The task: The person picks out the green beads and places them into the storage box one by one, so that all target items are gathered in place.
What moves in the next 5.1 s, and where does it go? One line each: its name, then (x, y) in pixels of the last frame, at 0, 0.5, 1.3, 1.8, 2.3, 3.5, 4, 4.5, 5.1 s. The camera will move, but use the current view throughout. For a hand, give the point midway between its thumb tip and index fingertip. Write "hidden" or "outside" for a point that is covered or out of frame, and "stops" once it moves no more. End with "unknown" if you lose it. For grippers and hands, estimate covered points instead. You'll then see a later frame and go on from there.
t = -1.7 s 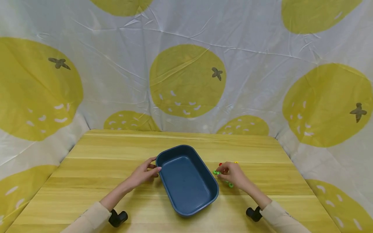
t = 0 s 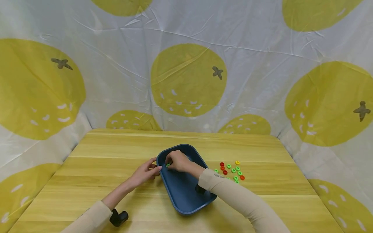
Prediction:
green ring bead: (216, 171) (216, 171) (216, 171) (216, 171) (217, 169) (178, 147) (173, 160) (174, 164) (174, 163)
right hand: (162, 166) (165, 149) (209, 159) (211, 171) (211, 171) (173, 148) (167, 160) (167, 161) (179, 144)

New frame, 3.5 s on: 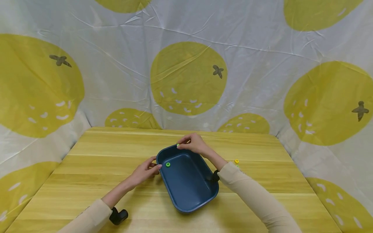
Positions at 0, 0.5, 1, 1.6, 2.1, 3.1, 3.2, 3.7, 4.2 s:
green ring bead: (178, 146) (172, 158) (173, 163) stops
green ring bead: (227, 178) (227, 178) (227, 178) (227, 178) (227, 178) (226, 178) (226, 177) (215, 157) (184, 147)
right hand: (173, 146) (167, 159) (167, 160) (179, 143) (211, 152) (222, 180) (221, 179) (210, 158) (179, 148)

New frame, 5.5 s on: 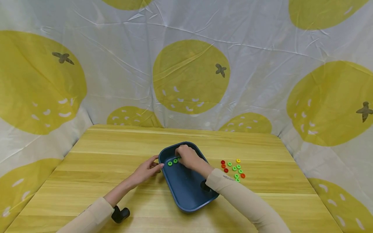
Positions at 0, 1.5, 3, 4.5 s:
green ring bead: (230, 164) (230, 164) (194, 141) (184, 158)
right hand: (173, 158) (225, 162) (190, 142) (180, 140)

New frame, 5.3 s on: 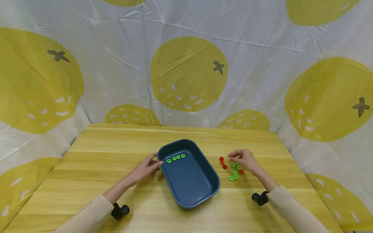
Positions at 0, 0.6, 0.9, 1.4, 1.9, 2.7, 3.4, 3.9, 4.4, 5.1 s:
green ring bead: (233, 165) (233, 164) (225, 152) (205, 142) (178, 144) (166, 166) stops
right hand: (226, 158) (228, 164) (221, 153) (201, 143) (174, 145) (160, 166) (171, 149) (207, 150) (226, 170) (226, 180)

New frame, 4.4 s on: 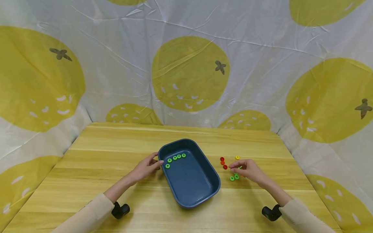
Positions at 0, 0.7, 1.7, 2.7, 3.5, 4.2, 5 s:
green ring bead: (232, 179) (231, 179) (205, 156) (175, 158) (175, 165) stops
right hand: (227, 170) (227, 180) (200, 156) (169, 160) (169, 165) (168, 156) (195, 151)

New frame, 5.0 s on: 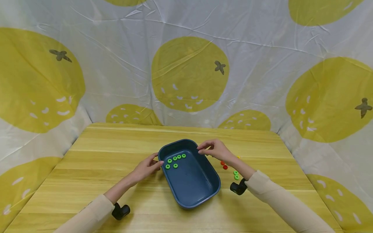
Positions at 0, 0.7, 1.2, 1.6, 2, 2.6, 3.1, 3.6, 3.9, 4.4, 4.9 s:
green ring bead: (237, 177) (237, 177) (237, 177) (236, 176) (232, 168) (214, 151) (195, 145) (182, 149) (179, 156) (179, 165) (179, 164)
right hand: (195, 151) (227, 161) (232, 176) (231, 178) (228, 170) (210, 152) (190, 146) (177, 149) (173, 157) (174, 165) (172, 162)

